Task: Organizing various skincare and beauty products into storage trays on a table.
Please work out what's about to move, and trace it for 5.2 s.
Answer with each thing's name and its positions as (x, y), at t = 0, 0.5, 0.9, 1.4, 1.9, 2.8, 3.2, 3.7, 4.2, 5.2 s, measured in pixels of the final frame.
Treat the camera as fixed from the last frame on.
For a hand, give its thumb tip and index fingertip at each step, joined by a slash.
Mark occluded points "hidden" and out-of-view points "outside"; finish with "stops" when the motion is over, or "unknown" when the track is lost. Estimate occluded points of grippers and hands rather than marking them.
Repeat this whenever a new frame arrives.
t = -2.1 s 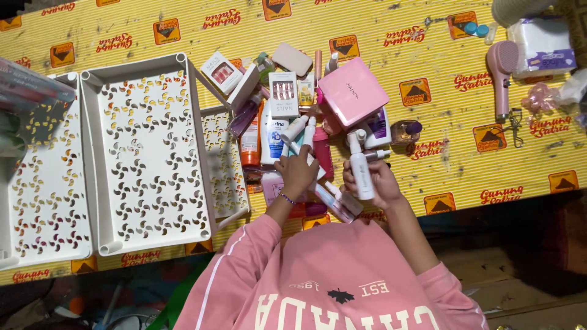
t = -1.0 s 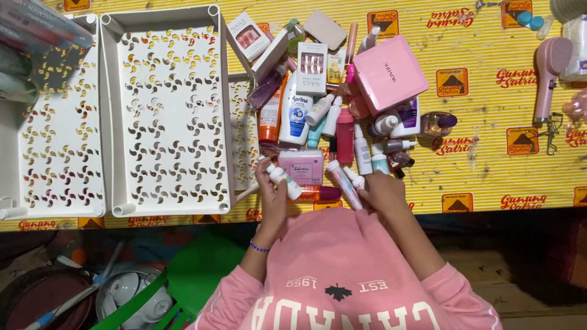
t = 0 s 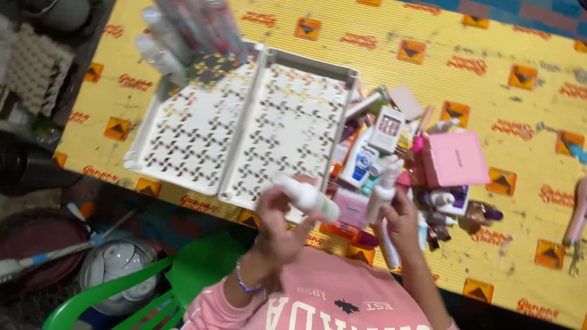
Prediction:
white spray bottle with grey lettering: (381, 196) (253, 90) (221, 99) (212, 103) (204, 101) (163, 82) stops
white spray bottle with green label: (310, 199) (176, 109) (182, 108) (186, 118) (190, 117) (156, 101) stops
tall pink tube with white cap: (390, 246) (390, 246) (390, 246) (390, 246) (390, 246) (390, 246) (387, 229) (403, 195) (328, 147) (252, 66)
left hand: (326, 219)/(291, 182) (159, 112)/(101, 86) (167, 109)/(126, 75) (170, 115)/(134, 87) (172, 116)/(142, 90) (308, 174)/(291, 140) (413, 233)/(430, 201) (407, 214)/(413, 177) (261, 134)/(257, 113) (215, 43)/(213, 25)
right hand: (382, 207)/(383, 190) (215, 103)/(219, 80) (187, 105)/(188, 84) (177, 103)/(177, 83) (179, 102)/(174, 85) (400, 170)/(402, 159) (391, 237)/(397, 229) (407, 210)/(418, 183) (306, 170)/(318, 152) (229, 77)/(223, 55)

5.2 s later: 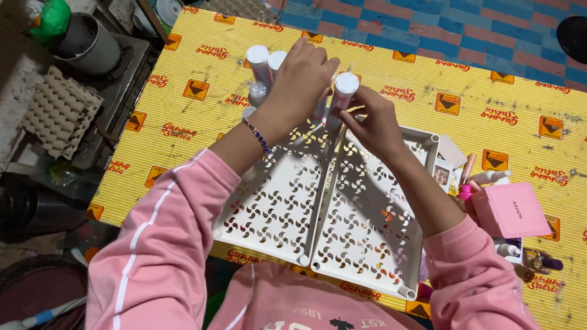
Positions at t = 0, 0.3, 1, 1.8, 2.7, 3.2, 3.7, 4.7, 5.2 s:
tall pink tube with white cap: (339, 102) (341, 99) (337, 97) (341, 75) stops
pink Skintific box: (512, 211) (512, 211) (512, 211) (512, 211) (512, 211) (526, 188) (478, 221) (484, 280) (393, 222)
left hand: (324, 82)/(329, 66) (329, 90)/(336, 65) (330, 95)/(339, 56) (468, 284)/(459, 258) (440, 244)/(428, 219) (443, 253)/(438, 227) (485, 236)/(447, 211) (520, 310)/(463, 244) (394, 256)/(338, 225)
right hand: (340, 116)/(340, 96) (338, 113)/(340, 93) (339, 116)/(353, 77) (460, 233)/(458, 220) (486, 217)/(490, 212) (501, 202)/(540, 179) (501, 260)/(524, 213) (488, 254)/(486, 232) (395, 264)/(437, 203)

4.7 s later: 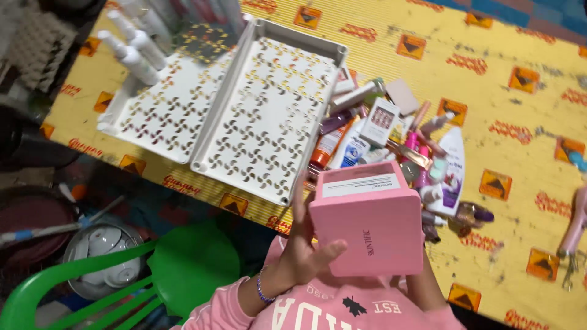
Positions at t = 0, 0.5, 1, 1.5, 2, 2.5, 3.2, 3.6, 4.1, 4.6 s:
pink Skintific box: (367, 227) (240, 148) (163, 112) (173, 123) (172, 122) (166, 120) (142, 115) (147, 117) (135, 116) (143, 107)
left hand: (343, 241)/(302, 174) (191, 170)/(160, 144) (84, 98)/(89, 103) (97, 101)/(104, 105) (97, 95)/(103, 100) (84, 85)/(82, 84) (162, 130)/(75, 76) (157, 138)/(73, 77) (165, 137)/(68, 79) (375, 203)/(394, 176)
right hand: (397, 209)/(400, 187) (231, 191)/(252, 120) (160, 144)/(159, 73) (174, 148)/(180, 92) (176, 130)/(179, 87) (178, 124)/(176, 79) (337, 161)/(339, 141) (331, 174)/(328, 157) (342, 175)/(344, 163) (372, 198)/(370, 185)

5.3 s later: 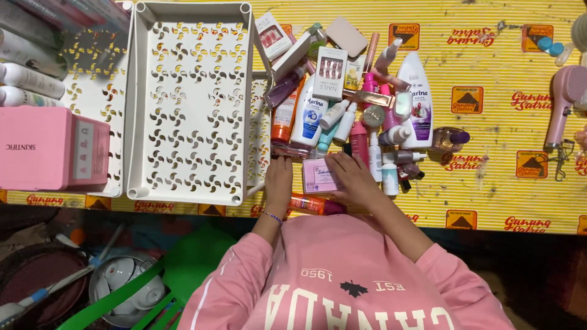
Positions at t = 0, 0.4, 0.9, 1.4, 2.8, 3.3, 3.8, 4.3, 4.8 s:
small white pump bottle: (334, 115) (334, 115) (334, 115) (334, 115) (340, 111) (369, 143) (366, 163) (364, 179) (358, 186)
clear pink mist bottle: (293, 151) (290, 151) (288, 152) (305, 154) hidden hidden (316, 157) stops
left hand: (285, 170)/(287, 159) (321, 170)/(311, 147) (310, 158)/(315, 148) (307, 154)/(312, 141) (337, 121)/(332, 110) (356, 157)/(357, 142) (349, 173)/(360, 159) (355, 195)/(359, 172) (348, 201)/(353, 179)
right hand: (331, 196)/(326, 158) (327, 193)/(328, 153) (347, 171)/(345, 157) (352, 164)/(355, 152) (389, 144)/(376, 135) (432, 136)/(427, 125) (401, 147)/(405, 137) (382, 159)/(384, 146) (382, 174)/(382, 163)

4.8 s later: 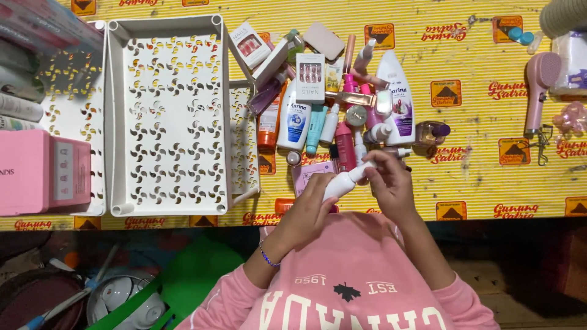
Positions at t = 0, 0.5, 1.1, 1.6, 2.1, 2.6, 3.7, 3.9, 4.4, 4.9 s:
small white pump bottle: (344, 182) (320, 196) (267, 166) (283, 163) (284, 155) stops
slim white spray bottle: (360, 151) (360, 151) (360, 151) (360, 151) (360, 151) (360, 151) (354, 173) (351, 178) (339, 181) (330, 176)
left hand: (334, 197)/(338, 175) (312, 208)/(317, 187) (278, 175)/(268, 161) (291, 170)/(281, 155) (301, 219)/(303, 192) (310, 205)/(301, 194) (353, 161)/(354, 148) (352, 163)/(354, 156) (336, 144)/(340, 141) (302, 143)/(307, 140)
right hand: (366, 169)/(365, 158) (351, 181)/(346, 171) (344, 178)/(339, 170) (377, 163)/(371, 155) (413, 157)/(407, 154) (400, 163)/(393, 157) (350, 184)/(355, 167) (347, 187)/(352, 173) (340, 183)/(337, 166) (326, 184)/(326, 165)

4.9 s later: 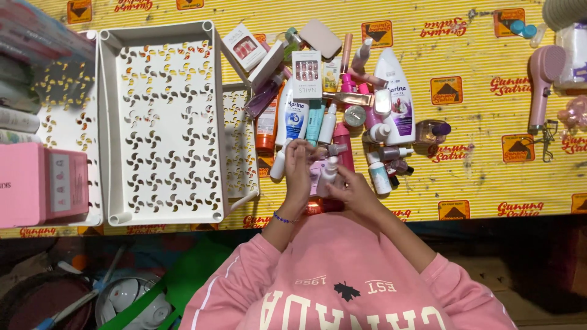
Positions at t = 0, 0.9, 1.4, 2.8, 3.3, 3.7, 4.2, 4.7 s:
slim white spray bottle: (327, 178) (332, 190) (327, 196) (362, 171) (361, 181) (361, 181) hidden hidden
clear pink mist bottle: (320, 152) (320, 152) (320, 152) (317, 153) (316, 155) (346, 164) hidden hidden
left hand: (299, 144)/(304, 141) (335, 206)/(320, 198) (332, 211)/(321, 210) (296, 154)/(301, 149) (296, 152)/(293, 148) (274, 144)/(278, 138) (275, 137)/(269, 128) (275, 156)/(278, 140)
right hand: (325, 186)/(324, 166) (356, 159)/(341, 154) (349, 173)/(332, 160) (360, 159)/(371, 156) (333, 159)/(334, 148) (355, 141)/(350, 135) (332, 151)/(335, 146) (326, 155)/(327, 140)

